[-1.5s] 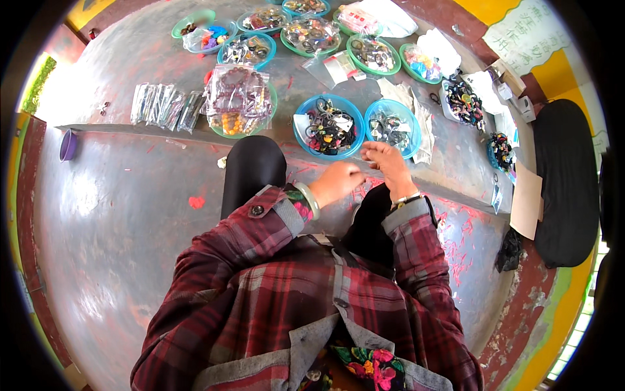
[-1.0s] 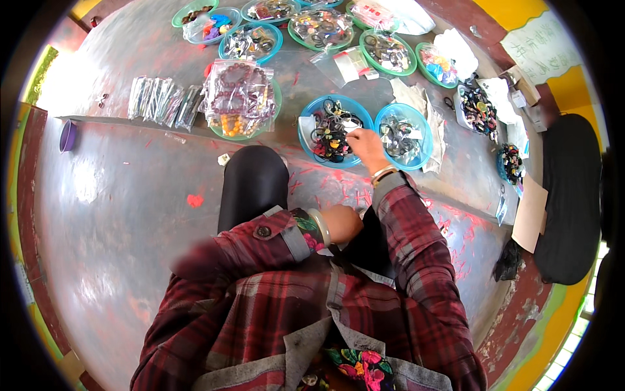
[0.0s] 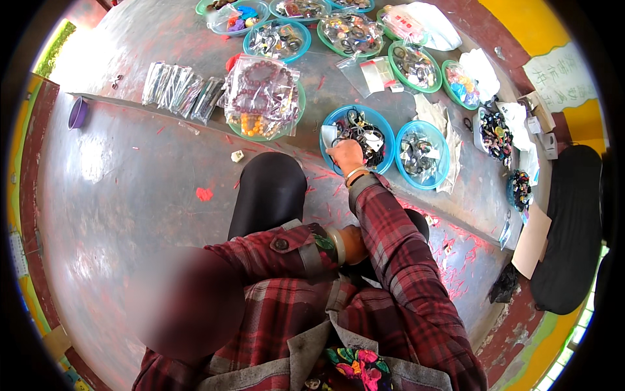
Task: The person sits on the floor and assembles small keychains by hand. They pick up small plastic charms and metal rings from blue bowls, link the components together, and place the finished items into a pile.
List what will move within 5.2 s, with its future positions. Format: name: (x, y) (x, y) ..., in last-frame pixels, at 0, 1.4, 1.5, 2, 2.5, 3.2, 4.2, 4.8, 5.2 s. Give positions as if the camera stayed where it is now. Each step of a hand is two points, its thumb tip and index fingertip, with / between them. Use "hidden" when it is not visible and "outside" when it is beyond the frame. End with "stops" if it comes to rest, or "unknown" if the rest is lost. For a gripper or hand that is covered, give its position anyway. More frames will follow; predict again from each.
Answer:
small clear zip bag with red seal: (334, 147) (393, 188) (394, 187) (410, 180) (398, 173) (387, 173) (362, 221) (356, 208) (359, 206)
small clear zip bag: (331, 143) (390, 187) (390, 185) (345, 158) (327, 133) (335, 133) stops
left hand: (367, 253)/(373, 246) (376, 190)/(388, 188) (378, 193)/(390, 187) (340, 156)/(343, 155) (321, 132)/(318, 132) (333, 135)/(319, 114) (359, 210)/(358, 211) (349, 210)/(348, 209) (352, 209)/(356, 208)
right hand: (330, 151)/(335, 153) (408, 176)/(406, 175) (408, 176)/(405, 177) (419, 182)/(415, 181) (409, 171)/(406, 176) (401, 168)/(396, 169) (373, 231)/(365, 229) (362, 214)/(358, 212) (365, 218)/(364, 218)

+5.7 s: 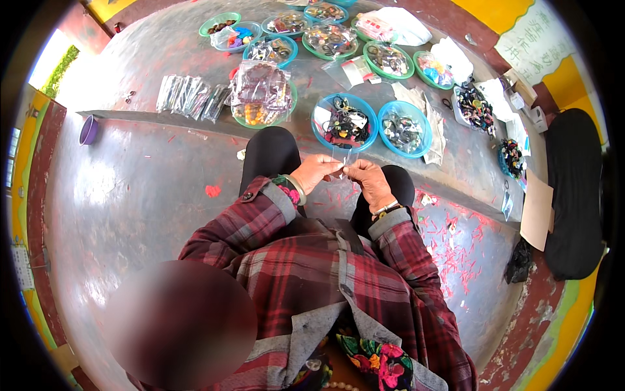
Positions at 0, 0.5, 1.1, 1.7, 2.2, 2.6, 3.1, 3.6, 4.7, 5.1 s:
small clear zip bag with red seal: (344, 161) (344, 160) (347, 154) (347, 158) (343, 162) (346, 167) (348, 167) (341, 156) (334, 152) (345, 165)

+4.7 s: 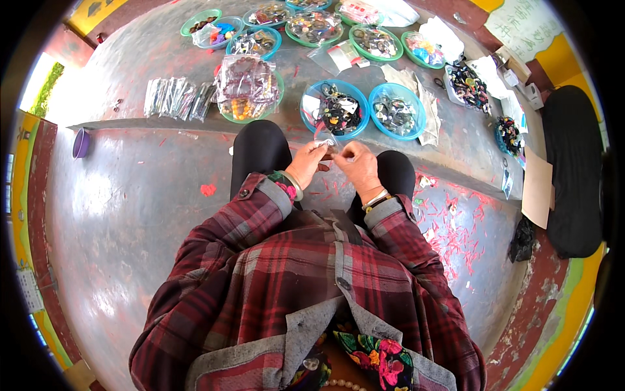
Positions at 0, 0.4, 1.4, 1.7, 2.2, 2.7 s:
small clear zip bag with red seal: (325, 140) (338, 152) (347, 137) (352, 142) (338, 145) (333, 148)
left hand: (326, 147)/(332, 147) (332, 154)/(338, 152) (332, 153)/(332, 156) (333, 155)/(332, 162) (333, 151)/(336, 154) (327, 145)/(331, 145)
right hand: (336, 157)/(345, 156) (348, 150)/(346, 149) (359, 142)/(357, 143) (361, 142)/(359, 143) (351, 147)/(348, 150) (341, 156)/(338, 158)

